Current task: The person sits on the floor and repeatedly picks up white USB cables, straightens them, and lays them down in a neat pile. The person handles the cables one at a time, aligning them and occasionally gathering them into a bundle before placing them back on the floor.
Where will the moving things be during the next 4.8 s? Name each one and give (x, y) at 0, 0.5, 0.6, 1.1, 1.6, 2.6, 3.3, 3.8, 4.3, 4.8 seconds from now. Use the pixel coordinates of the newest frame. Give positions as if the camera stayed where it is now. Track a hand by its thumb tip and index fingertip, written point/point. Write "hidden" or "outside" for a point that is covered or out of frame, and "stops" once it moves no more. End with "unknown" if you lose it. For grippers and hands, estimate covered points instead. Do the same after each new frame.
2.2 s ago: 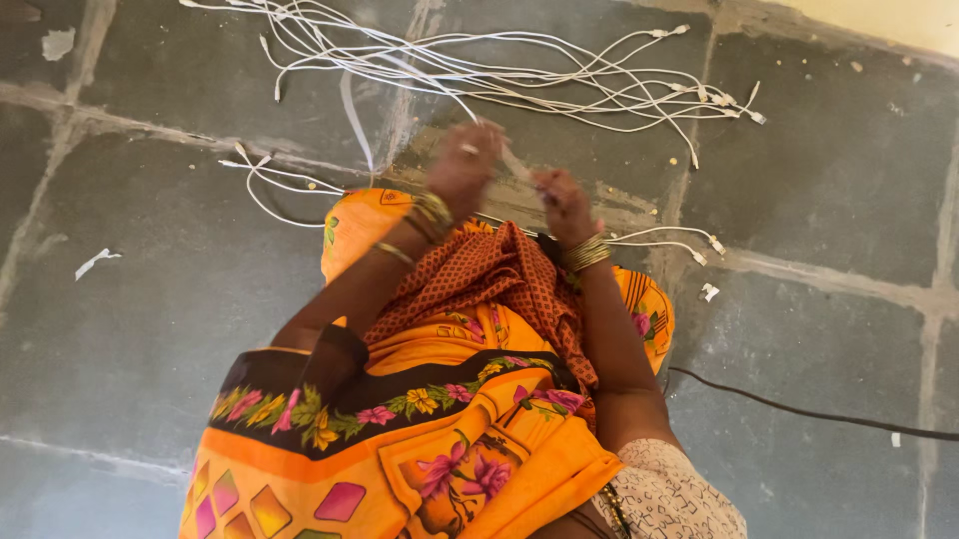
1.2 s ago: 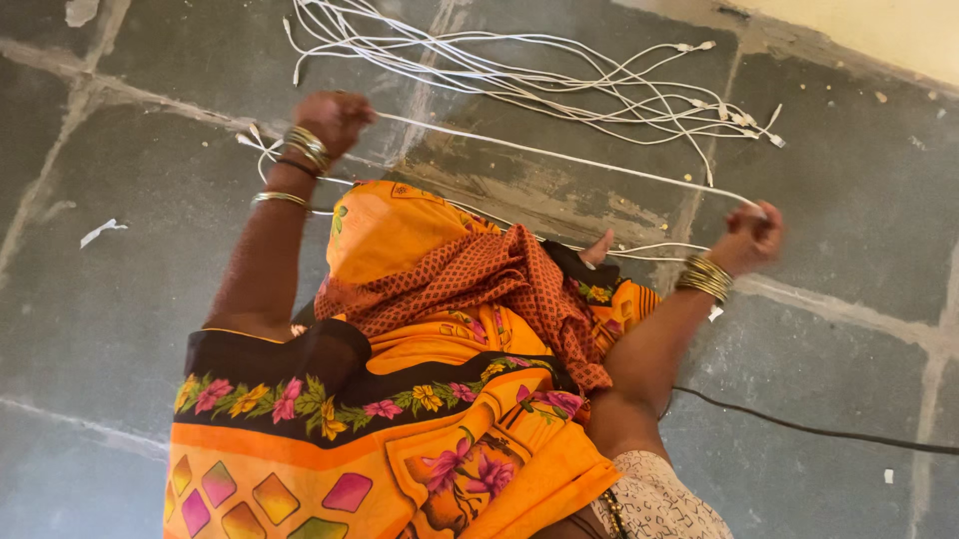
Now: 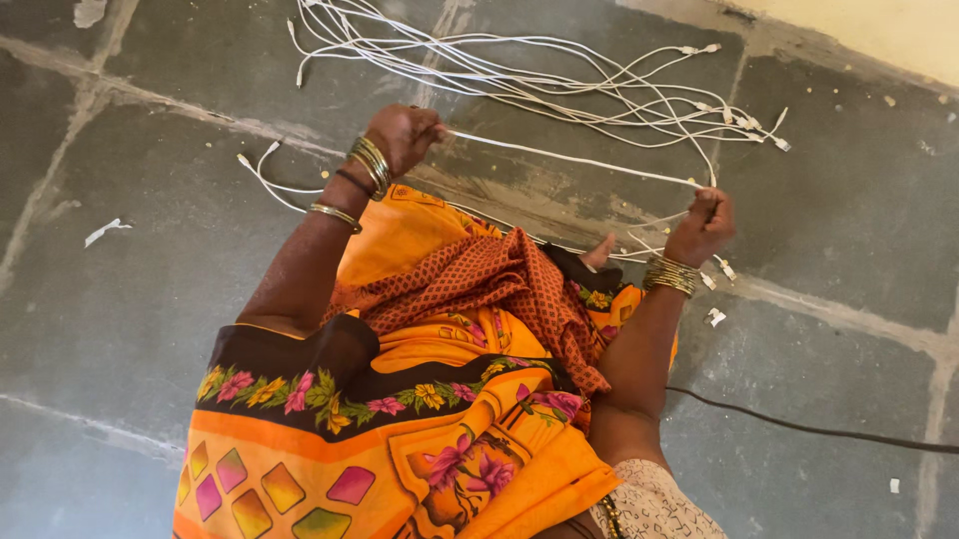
white USB cable: (577, 160) (568, 101) (594, 110) (521, 123) (470, 133) (454, 188) (483, 140) (518, 41) outside outside
left hand: (440, 128)/(433, 133) (480, 158)/(482, 171) (512, 189)/(514, 200) (321, 57)/(326, 66) (159, 41)/(184, 40) (337, 105)/(348, 116) (169, 86)/(182, 81) outside (363, 97)/(372, 100) (450, 154)/(456, 158)
right hand: (711, 191)/(699, 196) (594, 188)/(605, 157) (549, 197)/(545, 172) (625, 183)/(621, 188) (634, 191)/(629, 200) (593, 224)/(592, 222) (785, 261)/(779, 255) (843, 127)/(838, 120) (643, 231)/(631, 220) (623, 251)/(629, 249)

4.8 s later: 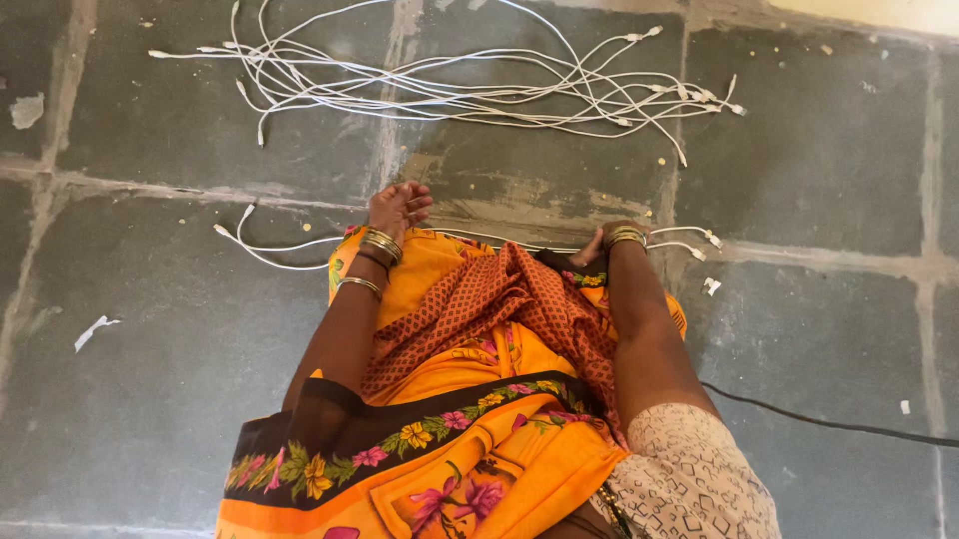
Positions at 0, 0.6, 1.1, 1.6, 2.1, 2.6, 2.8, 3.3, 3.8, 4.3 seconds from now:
white USB cable: (472, 234) (472, 234) (472, 234) (475, 198) (420, 178) (426, 163) (440, 186) (416, 182) (473, 162) (472, 177)
left hand: (407, 184)/(414, 186) (411, 189)/(418, 189) (413, 190)/(421, 191) (415, 190)/(425, 191) (481, 230)/(487, 212) (391, 163)/(391, 166) (415, 188)/(419, 185) (490, 209)/(485, 211) (361, 159)/(368, 165) (408, 174)/(404, 174)
right hand: (604, 240)/(611, 236) (600, 248)/(609, 241) (603, 245)/(612, 241) (615, 197)/(615, 197) (492, 220)/(488, 217) (550, 186)/(546, 187) (570, 172)/(561, 171) (507, 207)/(507, 198) (717, 172)/(718, 167) (749, 178)/(741, 173)

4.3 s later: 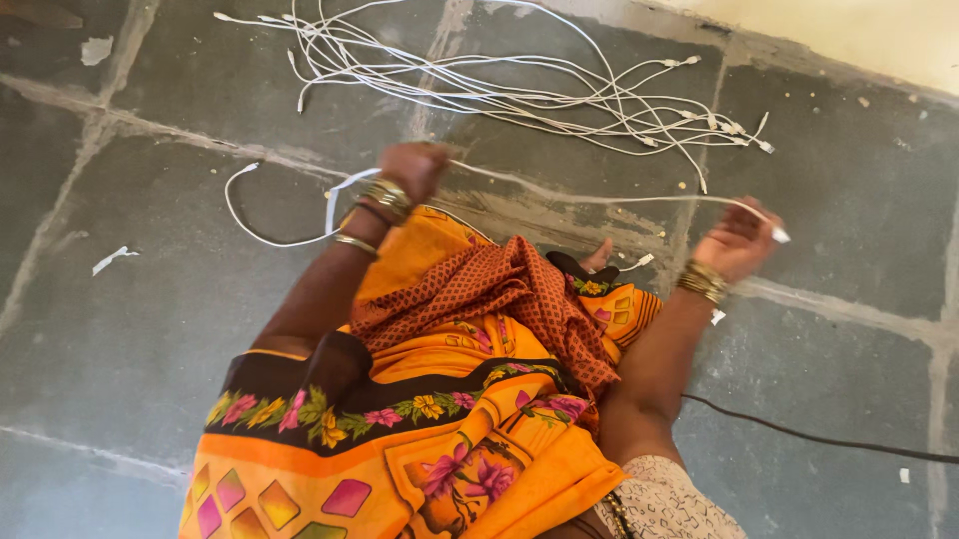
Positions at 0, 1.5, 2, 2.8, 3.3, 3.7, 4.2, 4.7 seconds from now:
white USB cable: (502, 177) (488, 182) (668, 11) hidden hidden hidden hidden hidden
white USB cable: (435, 207) (435, 207) (435, 207) (435, 207) (435, 207) (398, 190) (394, 193) (495, 173)
left hand: (443, 164)/(438, 164) (294, 76)/(307, 75) outside (435, 162)/(438, 161) (438, 167)/(441, 169) (459, 171)/(459, 164) (504, 197)/(506, 203) (338, 152)/(335, 153)
right hand: (776, 220)/(769, 214) (727, 191)/(716, 191) (797, 106)/(840, 90) (617, 256)/(628, 253) (614, 252)/(634, 243) (601, 181)/(602, 174) (607, 176)/(610, 171) (780, 235)/(795, 233)

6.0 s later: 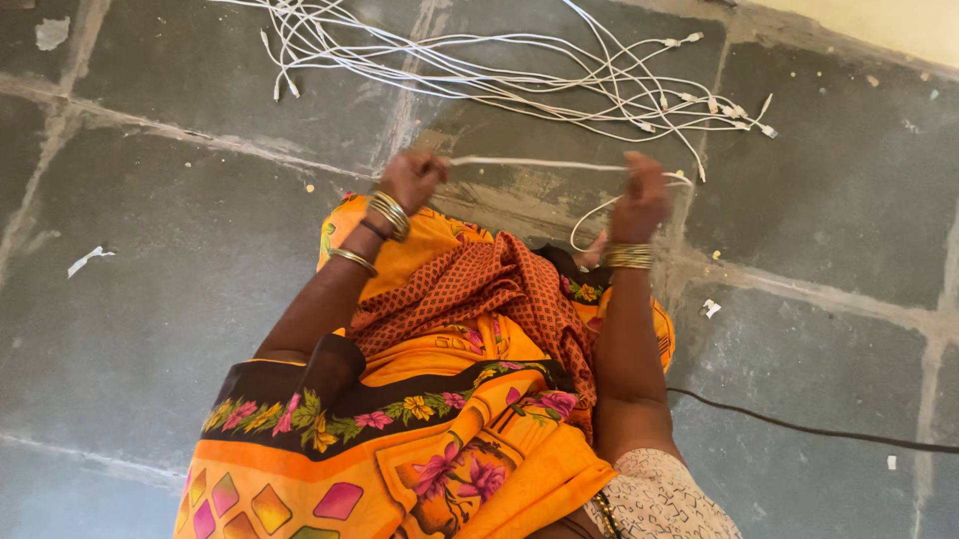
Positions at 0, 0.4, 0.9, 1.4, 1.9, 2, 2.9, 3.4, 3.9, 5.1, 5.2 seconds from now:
white USB cable: (562, 165) (515, 185) (400, 117) (471, 205) (478, 185) (473, 183) (388, 48) (362, 4) outside outside outside
left hand: (448, 163)/(443, 177) (478, 177)/(478, 193) (93, 74)/(105, 80) (451, 175)/(461, 179) (398, 152)/(400, 166) (383, 145)/(387, 160) (475, 169)/(478, 136) (518, 217)/(514, 217) (518, 217)/(508, 218) (509, 225)/(497, 230) (509, 224)/(498, 228)
right hand: (637, 171)/(626, 154) (544, 190)/(538, 190) (625, 175)/(626, 177) (521, 212)/(524, 209) (591, 214)/(594, 213) (587, 218)/(586, 214) (546, 221)/(539, 209) (547, 222)/(555, 208) (578, 153)/(573, 111) (588, 101)/(609, 18) (587, 101)/(613, 32)

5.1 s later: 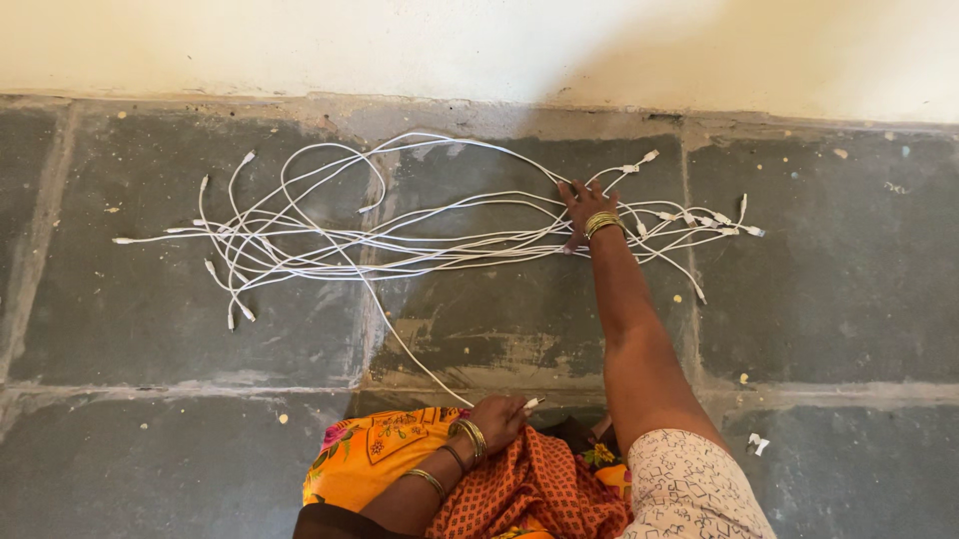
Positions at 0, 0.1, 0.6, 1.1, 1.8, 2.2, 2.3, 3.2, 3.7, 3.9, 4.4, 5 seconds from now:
white USB cable: (318, 228) (318, 229) (330, 244) (360, 264) hidden hidden hidden hidden hidden hidden hidden hidden
bundle of white USB cables: (450, 244) (450, 244) (453, 257) (475, 290) (452, 405) (442, 419) (444, 418) (485, 448) (496, 464) (499, 472) (507, 483) (511, 490)
left hand: (526, 410)/(516, 416) (526, 409)/(516, 414) (529, 398)/(523, 402) (533, 369)/(536, 368) (527, 337)/(536, 347) (503, 342)/(519, 352) (502, 338)/(518, 347) (513, 391)/(533, 394) (521, 369)/(537, 368) (522, 377)/(541, 370) (544, 363)/(552, 359) (554, 379)/(557, 354)
right hand: (567, 256)/(561, 182) (566, 255)/(568, 190) (567, 267)/(570, 260) (581, 321)/(593, 312) (566, 375)/(566, 357) (583, 349)/(596, 327) (590, 345)/(606, 324) (564, 384)/(550, 384) (525, 439)/(529, 445) (532, 458)/(531, 451) (559, 426)/(564, 395) (572, 409)/(569, 394)

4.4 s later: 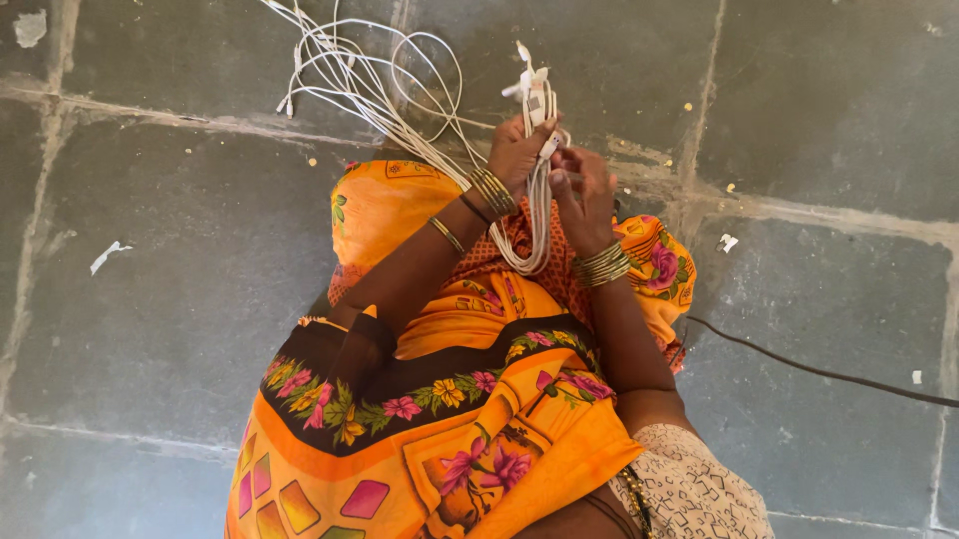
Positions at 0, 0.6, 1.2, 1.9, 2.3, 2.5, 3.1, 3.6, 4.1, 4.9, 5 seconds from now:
bundle of white USB cables: (490, 222) (494, 224) (495, 224) (498, 226) (496, 224) (497, 224) (499, 228) (492, 206) (494, 170) (500, 201) (504, 203)
left hand: (551, 119)/(559, 119) (560, 129)/(569, 106) (551, 124)/(556, 95) (554, 134)/(560, 113) (549, 126)/(549, 103) (547, 123)/(545, 98) (549, 122)/(547, 101) (522, 94)/(524, 69) (500, 48)/(505, 19) (565, 146)/(575, 128) (563, 152)/(574, 134)
right hand: (555, 173)/(565, 152) (571, 163)/(571, 149) (603, 164)/(600, 146) (620, 168)/(614, 157) (615, 172)/(613, 161) (608, 180)/(604, 177) (568, 202)/(574, 193) (607, 216)/(601, 199) (878, 163)/(873, 118) (600, 144)/(595, 134) (598, 145)/(595, 133)

